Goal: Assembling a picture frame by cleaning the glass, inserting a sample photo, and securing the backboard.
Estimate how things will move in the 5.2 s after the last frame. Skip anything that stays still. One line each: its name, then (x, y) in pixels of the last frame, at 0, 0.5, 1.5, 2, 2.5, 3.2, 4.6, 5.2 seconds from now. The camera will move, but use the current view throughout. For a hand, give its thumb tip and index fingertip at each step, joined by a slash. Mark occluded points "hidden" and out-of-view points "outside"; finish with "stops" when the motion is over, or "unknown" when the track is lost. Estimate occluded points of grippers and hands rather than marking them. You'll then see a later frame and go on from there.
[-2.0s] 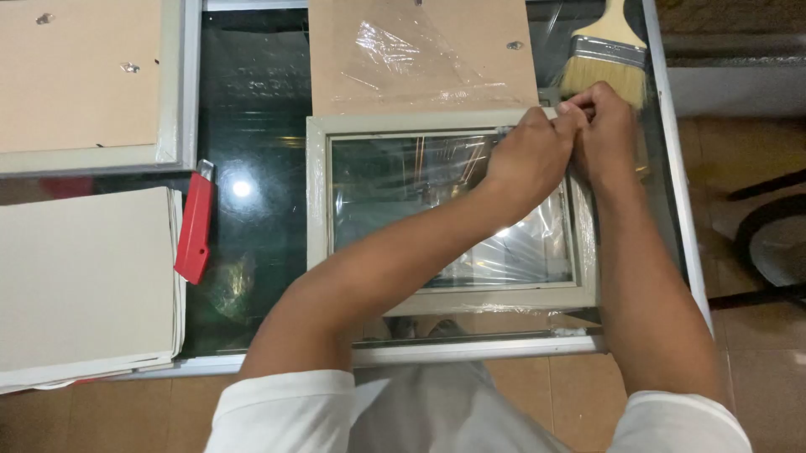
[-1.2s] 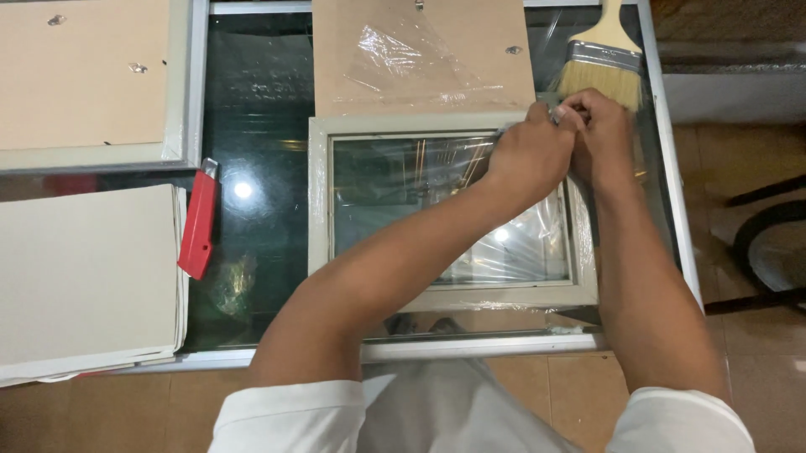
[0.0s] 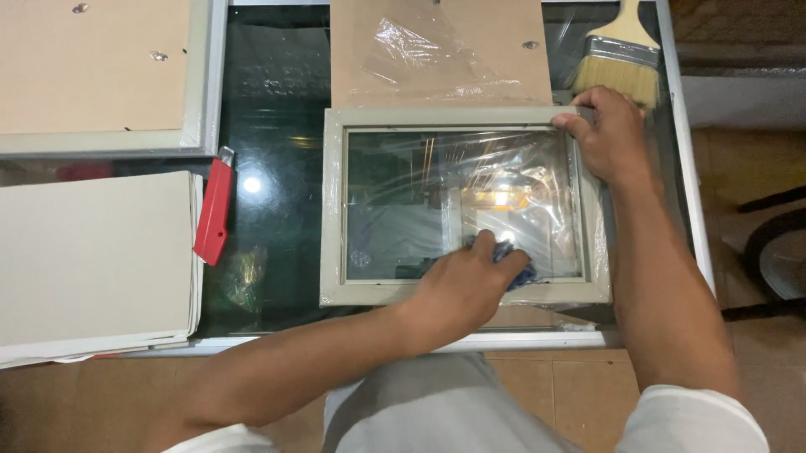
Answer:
blue cleaning cloth: (511, 260) (506, 254) (458, 202) (460, 246) (391, 147) (388, 140) (451, 149) (484, 193)
left hand: (491, 269)/(513, 258) (485, 273)/(500, 254) (446, 217)/(463, 187) (442, 263)/(465, 238) (375, 162)/(382, 134) (368, 152)/(374, 129) (437, 164)/(442, 132) (475, 198)/(481, 175)
right hand: (558, 120)/(573, 111) (544, 119)/(546, 114) (534, 126)/(543, 115) (540, 119)/(542, 111) (543, 121)/(543, 108) (539, 125)/(543, 112) stops

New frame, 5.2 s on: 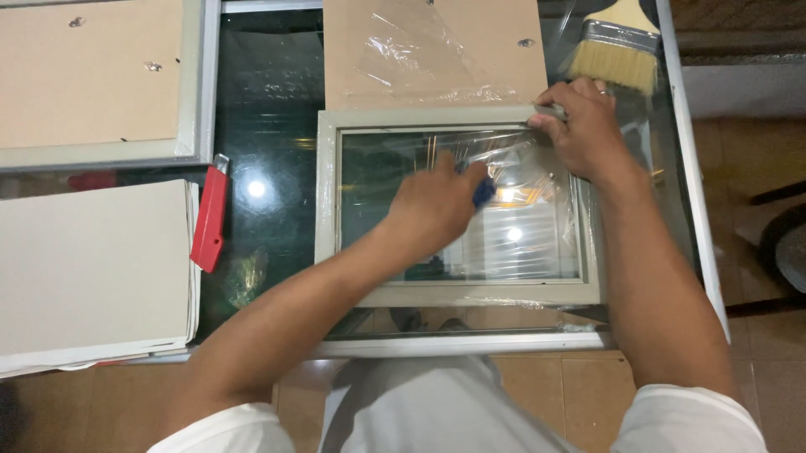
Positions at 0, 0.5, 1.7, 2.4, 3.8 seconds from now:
blue cleaning cloth: (480, 187) (505, 255) (560, 141) (389, 245) (558, 205)
left hand: (471, 194)/(477, 170) (492, 270)/(502, 251) (541, 151)/(546, 133) (366, 250)/(404, 237) (550, 201)/(560, 195)
right hand: (537, 120)/(542, 108) (536, 122)/(542, 107) (580, 88)/(551, 110) (542, 120)/(541, 111) (545, 126)/(545, 111)

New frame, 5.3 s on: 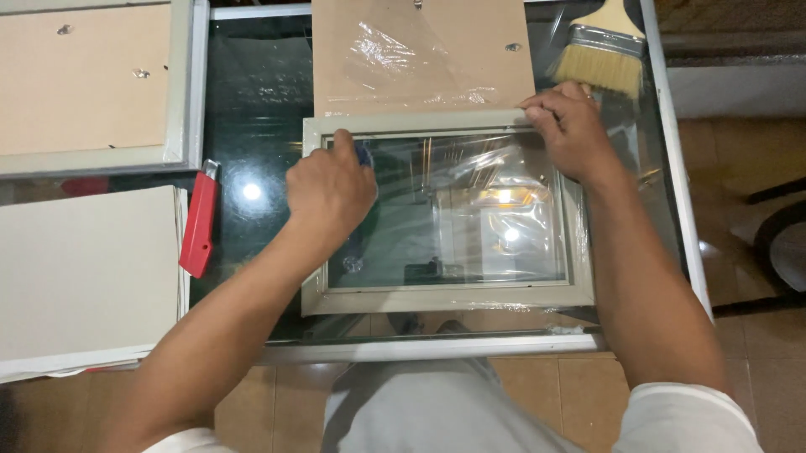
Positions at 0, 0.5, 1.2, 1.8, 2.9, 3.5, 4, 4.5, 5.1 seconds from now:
blue cleaning cloth: (361, 156) (550, 141) (504, 156) (558, 213) (558, 245) (369, 245) (542, 220) (360, 242) (520, 207)
left hand: (357, 169)/(336, 154) (544, 156)/(530, 122) (489, 161)/(482, 146) (542, 210)/(543, 194) (552, 238)/(564, 242) (355, 236)/(383, 246) (536, 206)/(550, 218) (335, 237)/(370, 239) (513, 209)/(533, 204)
right hand: (532, 114)/(525, 111) (562, 91)/(534, 110) (552, 94)/(524, 109) (537, 104)/(522, 108) (533, 122)/(526, 109) (528, 121)/(524, 108) (527, 123)/(525, 110) (526, 123)/(522, 110) (534, 120)/(527, 107)

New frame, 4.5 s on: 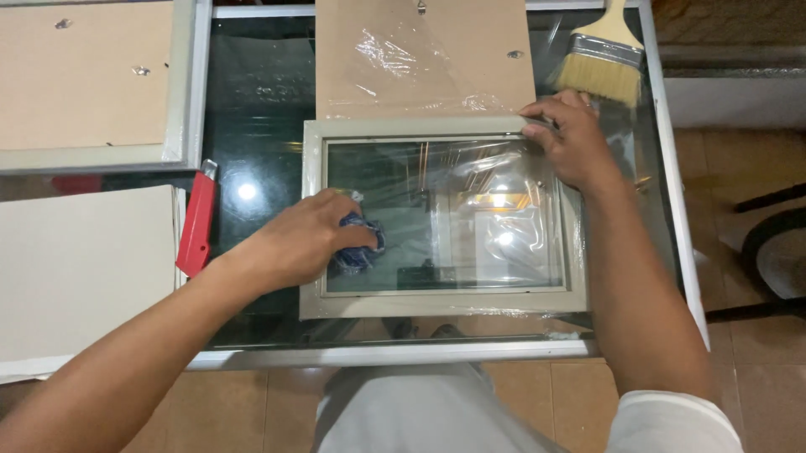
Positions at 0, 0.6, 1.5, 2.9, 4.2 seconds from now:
blue cleaning cloth: (360, 244) (520, 211) (551, 200) (367, 202) (382, 184)
left hand: (336, 238)/(371, 241) (513, 213)/(532, 208) (536, 195)/(559, 193) (331, 204)/(380, 198) (355, 188)/(391, 173)

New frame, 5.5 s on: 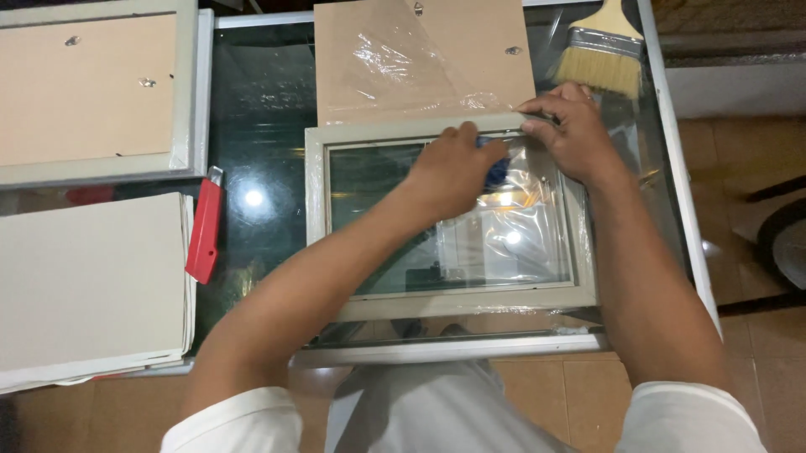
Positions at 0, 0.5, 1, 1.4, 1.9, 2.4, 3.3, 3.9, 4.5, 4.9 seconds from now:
blue cleaning cloth: (495, 165) (564, 203) (419, 269) (368, 187) (495, 151) (508, 175) (394, 244) (401, 190) (469, 188) (379, 233)
left hand: (471, 175)/(497, 153) (548, 206)/(553, 184) (394, 274)/(430, 262) (360, 197)/(361, 162) (492, 169)/(476, 141) (320, 115)/(309, 97) (324, 136)/(316, 120) (325, 138)/(321, 128) stops
right hand: (528, 127)/(522, 113) (537, 121)/(525, 114) (527, 127)/(522, 112) (527, 130)/(523, 114) (530, 127)/(528, 113) (538, 122)/(550, 107) (405, 254)/(382, 223) (389, 212)/(392, 176) (500, 168)/(492, 149) (375, 289)/(377, 208)

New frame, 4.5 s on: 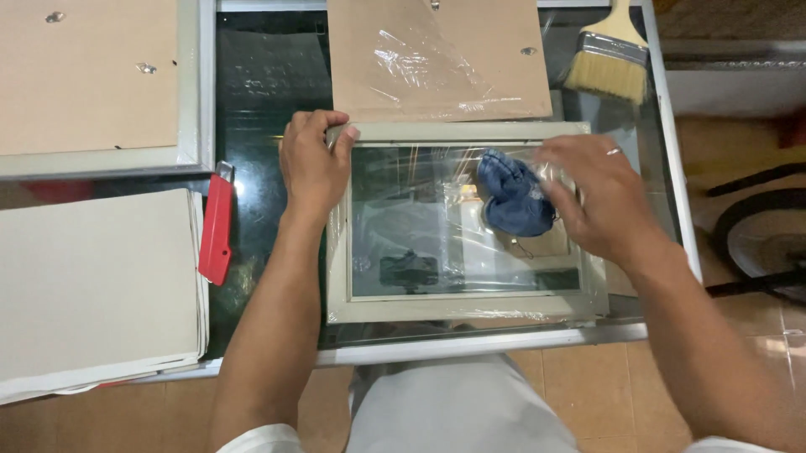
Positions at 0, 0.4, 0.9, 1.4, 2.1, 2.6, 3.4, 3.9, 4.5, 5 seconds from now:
blue cleaning cloth: (514, 196) (416, 237) (478, 167) (536, 188) (485, 158) (550, 167) (416, 200) (523, 185) (541, 163) (363, 219)
right hand: (542, 177)/(534, 158) (407, 291)/(412, 211) (464, 197)/(470, 151) (515, 222)/(534, 179) (463, 193)/(483, 151) (530, 200)/(557, 160) (394, 249)/(407, 200) (497, 211)/(524, 173) (518, 193)/(548, 154) (381, 249)/(354, 213)

